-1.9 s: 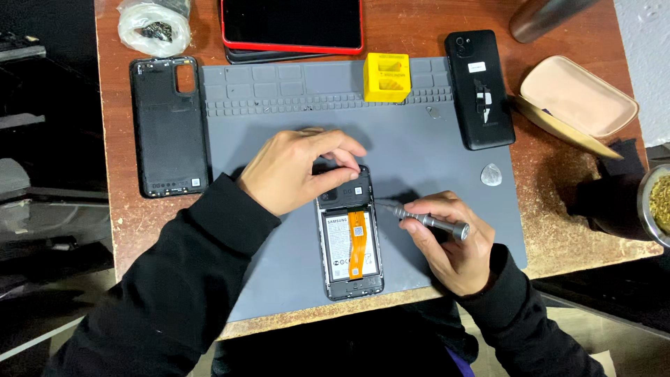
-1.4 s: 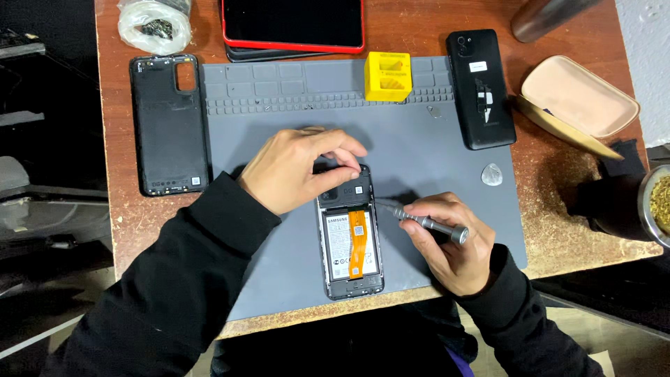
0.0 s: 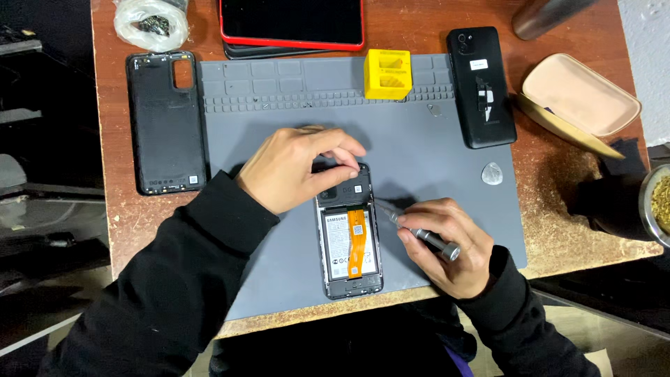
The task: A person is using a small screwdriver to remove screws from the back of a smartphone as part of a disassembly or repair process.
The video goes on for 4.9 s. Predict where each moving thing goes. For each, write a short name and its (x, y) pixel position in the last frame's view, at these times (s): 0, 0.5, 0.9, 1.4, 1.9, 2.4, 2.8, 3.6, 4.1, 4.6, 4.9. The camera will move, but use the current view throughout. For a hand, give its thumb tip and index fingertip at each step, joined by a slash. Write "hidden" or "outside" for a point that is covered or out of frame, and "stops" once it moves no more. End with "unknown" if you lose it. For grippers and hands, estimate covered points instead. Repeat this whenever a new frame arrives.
small silver screwdriver: (419, 231) (417, 235) (414, 240) (416, 236) (414, 196) (413, 198) (404, 186) (414, 191) (406, 187) (404, 184) (399, 185)
left hand: (357, 172)/(356, 162) (357, 172)/(357, 162) (357, 172)/(356, 164) (358, 173)/(357, 165) (378, 195)/(384, 170) (398, 229)/(395, 169) (397, 222)/(396, 170) (397, 211)/(400, 161) (380, 206)/(395, 153) (385, 220)/(396, 152) (376, 196)/(392, 157)
right hand: (402, 227)/(402, 220) (400, 230)/(399, 225) (400, 231)/(395, 229) (399, 230)/(397, 228) (386, 196)/(394, 191) (381, 198)/(393, 193) (386, 198)/(397, 183) (380, 190)/(405, 181) (380, 202)/(403, 169) (379, 195)/(396, 182) (378, 197)/(394, 180)

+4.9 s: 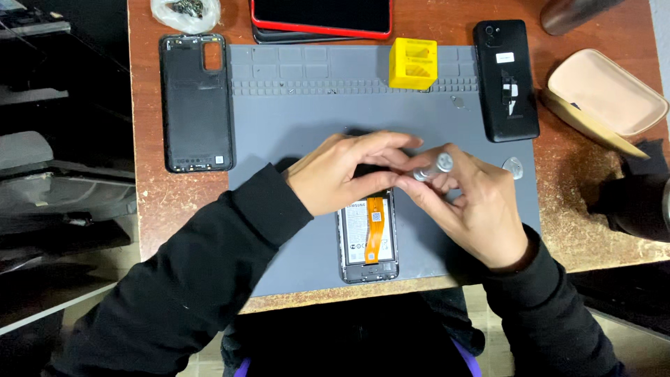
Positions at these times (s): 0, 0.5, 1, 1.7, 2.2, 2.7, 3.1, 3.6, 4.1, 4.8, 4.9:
small silver screwdriver: (423, 173) (429, 176) (451, 163) (399, 118) (395, 118) (418, 159) (407, 187) (395, 191) (395, 193) (395, 198) (394, 199)
left hand: (399, 183)/(418, 144) (399, 192)/(409, 163) (388, 156)/(400, 131) (345, 100)/(349, 81) (343, 106)/(349, 90) (351, 120)/(359, 103) (354, 124)/(361, 107) stops
right hand: (401, 184)/(418, 168) (409, 182)/(429, 191) (426, 155)/(440, 185) (389, 125)/(386, 113) (385, 127)/(383, 114) (405, 166)/(402, 153) (398, 195)/(396, 182) (383, 200)/(382, 182) (383, 200)/(381, 186) (381, 204)/(380, 191) (379, 203)/(380, 192)

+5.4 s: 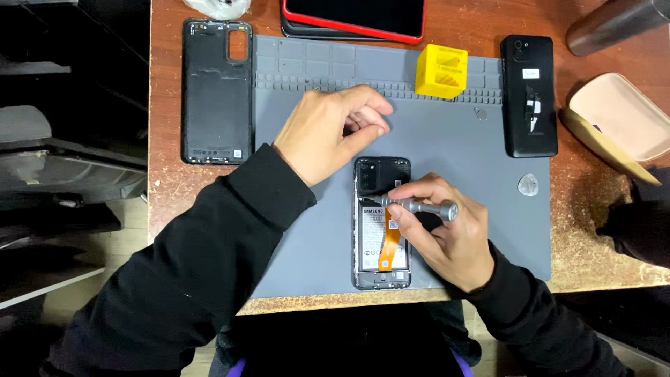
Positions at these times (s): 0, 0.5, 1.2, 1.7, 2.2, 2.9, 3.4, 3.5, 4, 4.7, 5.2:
small silver screwdriver: (412, 205) (399, 189) (392, 175) (396, 196) (393, 180) (391, 191) (403, 182) (415, 167) (466, 140) (453, 140) (450, 142)
left hand: (378, 130)/(387, 115) (383, 149)/(402, 131) (402, 190)/(409, 169) (399, 212)/(401, 187) (398, 224)/(422, 173) (389, 204)/(408, 182) (390, 198)/(416, 169) (399, 186)/(413, 145) (382, 107)/(381, 94) (362, 119)/(373, 104) (367, 127)/(363, 129)
right hand: (392, 206)/(394, 195) (367, 187)/(380, 187) (369, 196)/(395, 201) (368, 203)/(374, 187) (369, 204)/(378, 191) (364, 203)/(377, 197) (372, 197)/(396, 201) (379, 187)/(389, 191) (435, 145)/(438, 168) (428, 145)/(429, 135) (429, 148)/(430, 137)

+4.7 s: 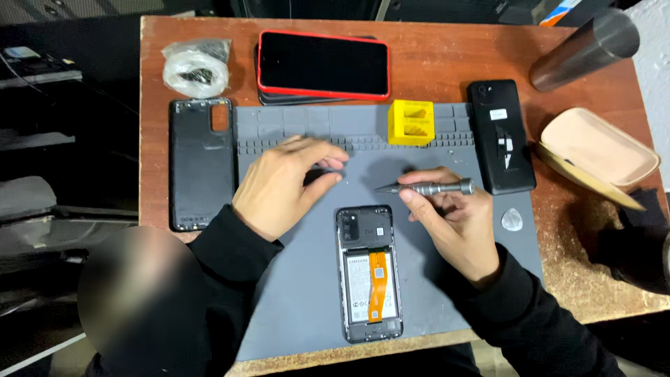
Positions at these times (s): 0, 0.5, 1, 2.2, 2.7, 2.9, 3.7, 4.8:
small silver screwdriver: (427, 188) (425, 189) (425, 191) (423, 194) (421, 193) (421, 193) (420, 193) (487, 209)
left hand: (338, 175)/(347, 161) (346, 180)/(341, 183) (347, 177)/(339, 185) (338, 187)/(341, 187) (340, 185)/(342, 178) (341, 188)/(342, 179) (349, 188)/(346, 179) (350, 176)/(356, 174)
right hand: (404, 194)/(404, 184) (406, 197)/(406, 185) (406, 196)/(405, 187) (400, 198)/(415, 228) (397, 197)/(398, 190) (397, 198)/(397, 191) (396, 196)/(398, 195) (467, 209)/(467, 194)

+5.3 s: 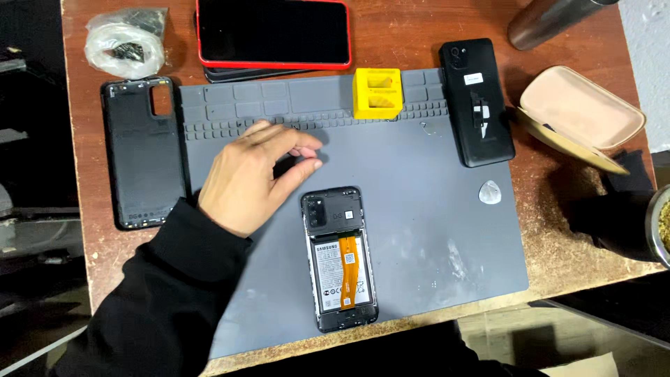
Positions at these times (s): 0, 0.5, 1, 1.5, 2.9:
left hand: (317, 160)/(316, 150) (315, 161)/(313, 150) (316, 163)/(314, 152) (314, 164)/(314, 153) (304, 150)/(310, 144)

